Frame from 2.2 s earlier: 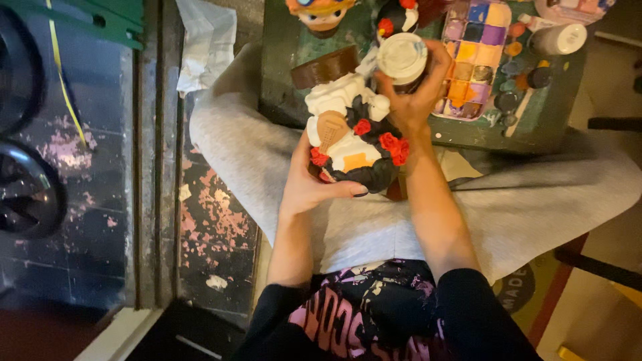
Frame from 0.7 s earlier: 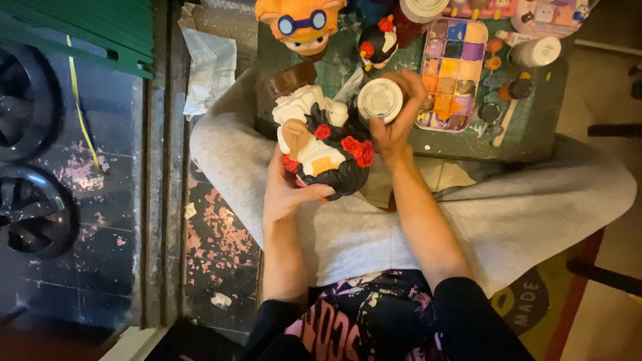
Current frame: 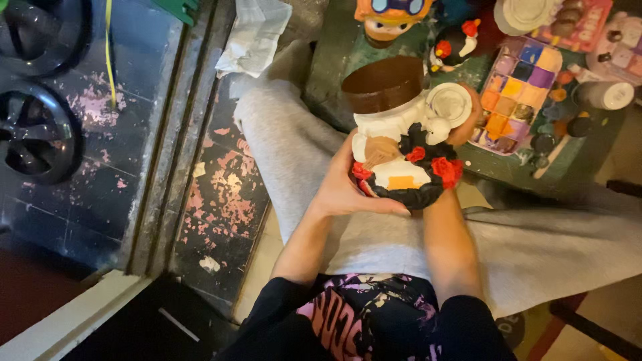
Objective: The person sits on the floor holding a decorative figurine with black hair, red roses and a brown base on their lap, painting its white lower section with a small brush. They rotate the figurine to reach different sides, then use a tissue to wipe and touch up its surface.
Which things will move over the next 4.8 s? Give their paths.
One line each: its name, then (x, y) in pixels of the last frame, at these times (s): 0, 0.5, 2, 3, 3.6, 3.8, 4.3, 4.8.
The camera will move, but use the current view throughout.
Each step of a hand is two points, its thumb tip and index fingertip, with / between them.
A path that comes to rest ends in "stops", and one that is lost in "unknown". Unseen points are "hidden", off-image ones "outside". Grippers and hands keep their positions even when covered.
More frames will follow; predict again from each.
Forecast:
figurine with black hair, red roses and brown base: (398, 135) (383, 127) (370, 150) (379, 155) (395, 166) (395, 171) (390, 171) (359, 155)
paint jar with white lid: (447, 106) (445, 108) (464, 98) (452, 107) (454, 101) (455, 100) (450, 105) (447, 110)
left hand: (398, 210)/(383, 126) (392, 196)/(372, 117) (388, 206)/(366, 132) (392, 214)/(370, 133) (400, 233)/(378, 141) (394, 238)/(382, 147) (387, 233)/(382, 155) (364, 211)/(355, 146)
right hand: (403, 131)/(455, 97) (414, 121)/(460, 76) (446, 93)/(493, 64) (426, 102)/(473, 67) (442, 102)/(482, 56) (433, 94)/(475, 64) (427, 107)/(486, 59) (420, 108)/(479, 79)

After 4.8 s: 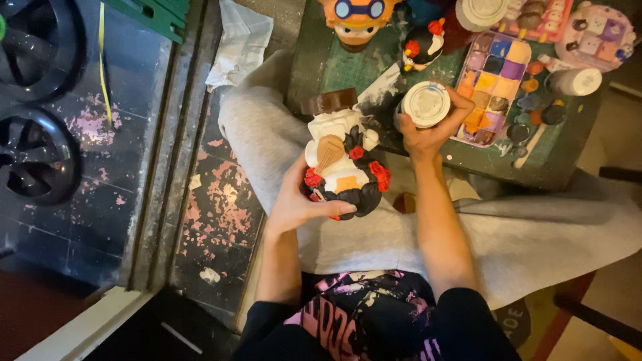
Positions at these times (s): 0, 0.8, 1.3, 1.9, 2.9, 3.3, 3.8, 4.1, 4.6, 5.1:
figurine with black hair, red roses and brown base: (341, 155) (345, 156) (341, 138) (294, 153) (369, 171) (402, 177) (409, 177) (411, 174) stops
folded gray-white tissue: (380, 88) (380, 88) (380, 88) (382, 89) (516, 188) (502, 239) (491, 231) (479, 230) (493, 228) (483, 232)
left hand: (349, 210)/(338, 147) (348, 207)/(338, 145) (343, 193)/(335, 130) (298, 212)/(292, 148) (366, 237)/(360, 161) (404, 248)/(384, 153) (411, 248)/(388, 153) stops
right hand: (397, 107)/(453, 76) (374, 108)/(442, 72) (401, 102)/(449, 69) (376, 145)/(362, 110) (547, 210)/(540, 175) (482, 256)/(501, 231) (470, 236)/(478, 221) (468, 242)/(476, 222) (483, 238)/(488, 221) (473, 237)/(478, 224)

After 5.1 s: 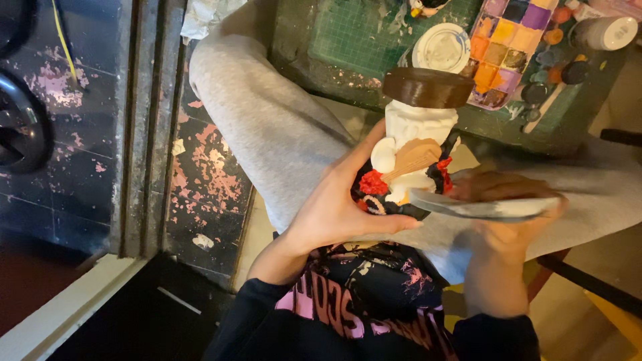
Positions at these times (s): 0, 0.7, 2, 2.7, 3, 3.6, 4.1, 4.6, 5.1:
figurine with black hair, red roses and brown base: (414, 143) (413, 143) (407, 142) (407, 144) (406, 143) (409, 146) (412, 143) (403, 129) (404, 131)
folded gray-white tissue: (485, 207) (480, 202) (483, 204) (489, 207) (519, 219) (531, 248) (588, 216) (566, 232) (467, 196)
left hand: (412, 223)/(390, 114) (411, 221)/(387, 116) (408, 221)/(381, 116) (408, 223)/(386, 118) (412, 226)/(382, 119) (434, 232)/(398, 150) (427, 223)/(402, 132) (436, 198)/(391, 117) (437, 198)/(391, 130)
right hand: (473, 210)/(480, 195) (472, 205)/(481, 192) (479, 203)/(474, 193) (494, 208)/(478, 194) (522, 220)/(520, 209) (525, 253)/(566, 238) (610, 238)/(594, 208) (525, 239)/(566, 208) (459, 196)/(473, 178)

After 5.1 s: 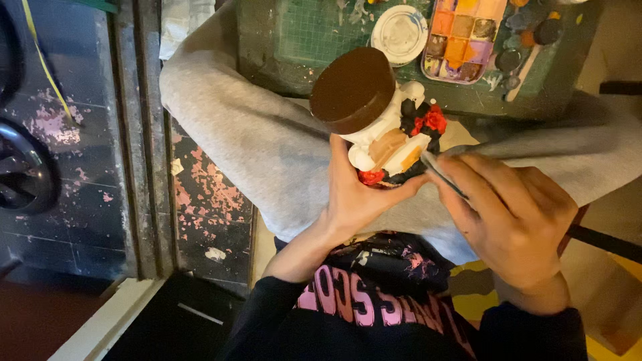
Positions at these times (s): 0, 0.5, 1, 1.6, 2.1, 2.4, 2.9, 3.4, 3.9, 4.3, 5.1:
folded gray-white tissue: (446, 176) (433, 159) (431, 161) (515, 164) (438, 167) (435, 163) (432, 164) (430, 165) (431, 165) (429, 169) (419, 176)
left hand: (423, 182)/(366, 121) (425, 184)/(369, 118) (428, 187)/(373, 117) (423, 196)/(372, 119) (426, 189)/(369, 112) (424, 189)/(367, 112) (424, 188)/(365, 111) stops
right hand: (441, 177)/(450, 157) (442, 175)/(437, 159) (443, 177)/(436, 157) (486, 158)/(512, 141) (446, 177)/(449, 162) (448, 179)/(442, 162) (441, 183)/(435, 160) (444, 184)/(438, 165) (446, 187)/(436, 168) (448, 179)/(445, 164) (441, 192)/(433, 174)

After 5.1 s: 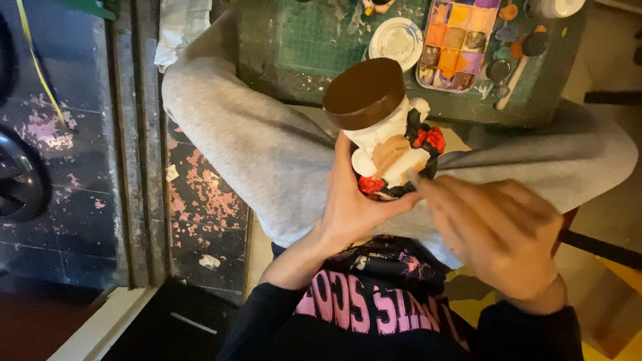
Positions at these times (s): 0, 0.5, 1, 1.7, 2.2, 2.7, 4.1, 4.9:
folded gray-white tissue: (416, 180) (413, 185) (419, 180) (416, 179) (406, 187) (415, 182) (497, 183) (431, 188)
right hand: (437, 196)/(430, 178) (439, 200)/(427, 179) (445, 198)/(436, 177) (440, 202)/(425, 180) (439, 203)/(422, 179) (439, 202)/(426, 180) (495, 171)/(485, 161) (454, 204)/(441, 191)

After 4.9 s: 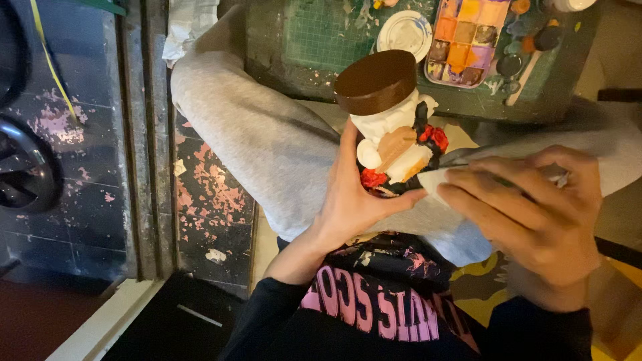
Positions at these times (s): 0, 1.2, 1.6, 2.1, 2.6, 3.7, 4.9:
folded gray-white tissue: (437, 183) (422, 186) (426, 180) (419, 184) (414, 181) (435, 168) (432, 172)
left hand: (420, 195)/(359, 106) (421, 208)/(374, 112) (420, 204)/(373, 111) (418, 203)/(374, 110) (420, 200)/(369, 105) (420, 210)/(380, 110) (419, 208)/(374, 109)
right hand: (460, 200)/(448, 186) (465, 201)/(433, 176) (457, 198)/(427, 180) (457, 199)/(425, 175) (454, 193)/(421, 174) (481, 193)/(447, 161) (464, 196)/(439, 163)

